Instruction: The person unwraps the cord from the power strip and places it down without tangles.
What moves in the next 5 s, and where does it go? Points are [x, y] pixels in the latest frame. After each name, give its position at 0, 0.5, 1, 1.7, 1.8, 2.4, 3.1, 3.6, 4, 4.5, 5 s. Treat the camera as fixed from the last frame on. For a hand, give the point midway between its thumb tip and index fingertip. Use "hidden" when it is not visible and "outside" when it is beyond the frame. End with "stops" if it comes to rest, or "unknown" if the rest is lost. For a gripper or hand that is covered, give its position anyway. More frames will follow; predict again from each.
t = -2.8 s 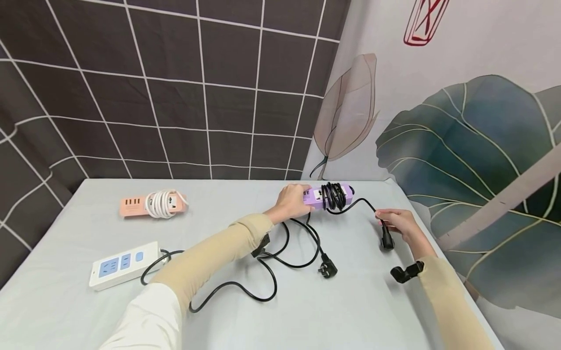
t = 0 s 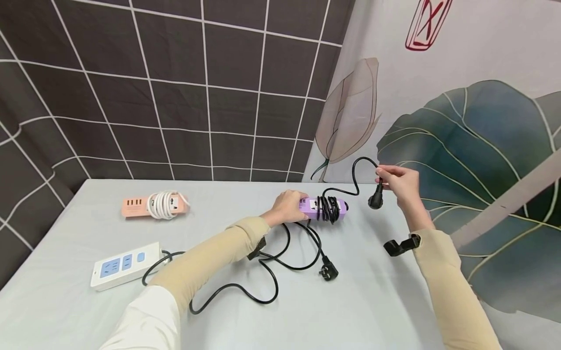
purple power strip: [322, 208] [320, 204] [318, 202] [315, 199] stops
black plug and cord of the purple power strip: [376, 199] [383, 204] [391, 219] [410, 231] [410, 226] [401, 212] [380, 216] stops
right hand: [383, 168] [390, 170] [401, 184] [410, 204] [410, 204] [398, 208] [391, 223] [386, 228] [366, 215] [333, 216] [332, 216]

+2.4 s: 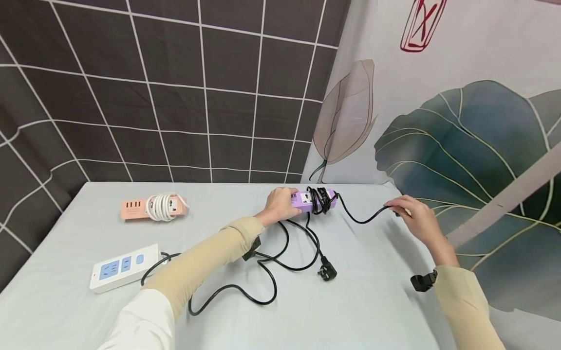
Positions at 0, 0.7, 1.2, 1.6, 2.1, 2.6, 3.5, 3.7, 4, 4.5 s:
black plug and cord of the purple power strip: [399, 212] [378, 215] [378, 213] [378, 216] [378, 216] [380, 214] [384, 215] stops
right hand: [396, 208] [389, 223] [385, 228] [364, 215] [331, 217] [331, 217] [345, 206] [346, 204] [348, 201] [352, 198]

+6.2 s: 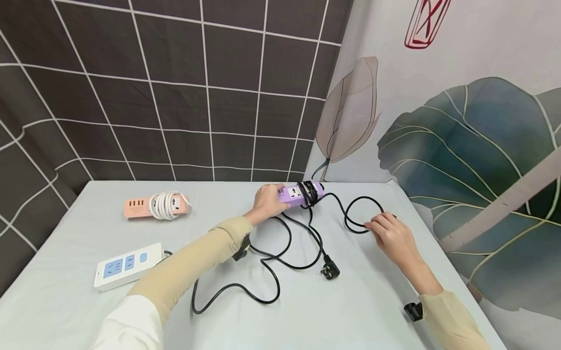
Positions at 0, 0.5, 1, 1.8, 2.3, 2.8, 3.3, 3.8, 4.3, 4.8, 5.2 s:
purple power strip: [300, 193] [302, 194] [302, 193] [304, 195] [305, 197] [307, 199] stops
right hand: [372, 226] [376, 226] [377, 218] [375, 208] [367, 210] [343, 206] [344, 205] [344, 206] [344, 214] [347, 210] [348, 204]

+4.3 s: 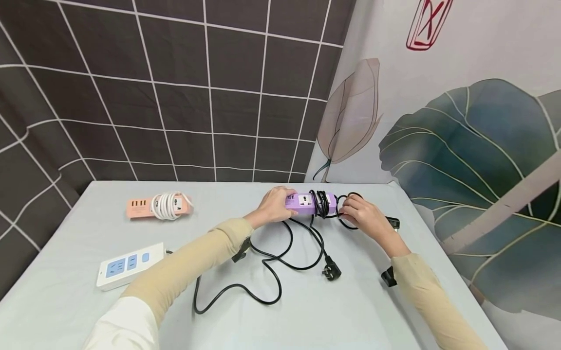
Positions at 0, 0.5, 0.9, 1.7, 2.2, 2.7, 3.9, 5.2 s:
right hand: [345, 215] [349, 211] [349, 205] [354, 193] [360, 193] [370, 203] [378, 229] [343, 209]

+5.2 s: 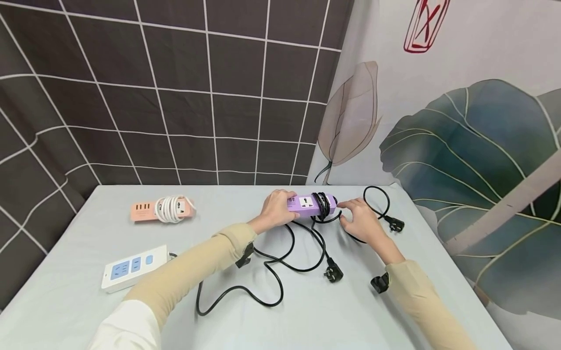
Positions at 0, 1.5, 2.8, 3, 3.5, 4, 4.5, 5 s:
right hand: [344, 210] [343, 213] [341, 217] [341, 215] [341, 208] [344, 202] [347, 199] [353, 199]

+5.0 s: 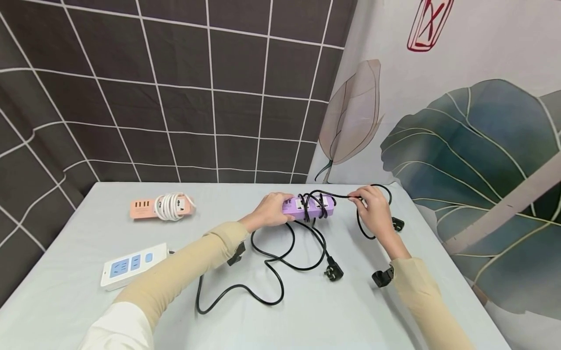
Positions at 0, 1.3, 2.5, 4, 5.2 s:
purple power strip: [309, 206] [303, 199] [303, 191] [305, 193] [309, 207]
left hand: [298, 208] [294, 203] [293, 195] [296, 195] [299, 207]
right hand: [354, 198] [371, 223] [365, 217] [357, 205] [358, 190]

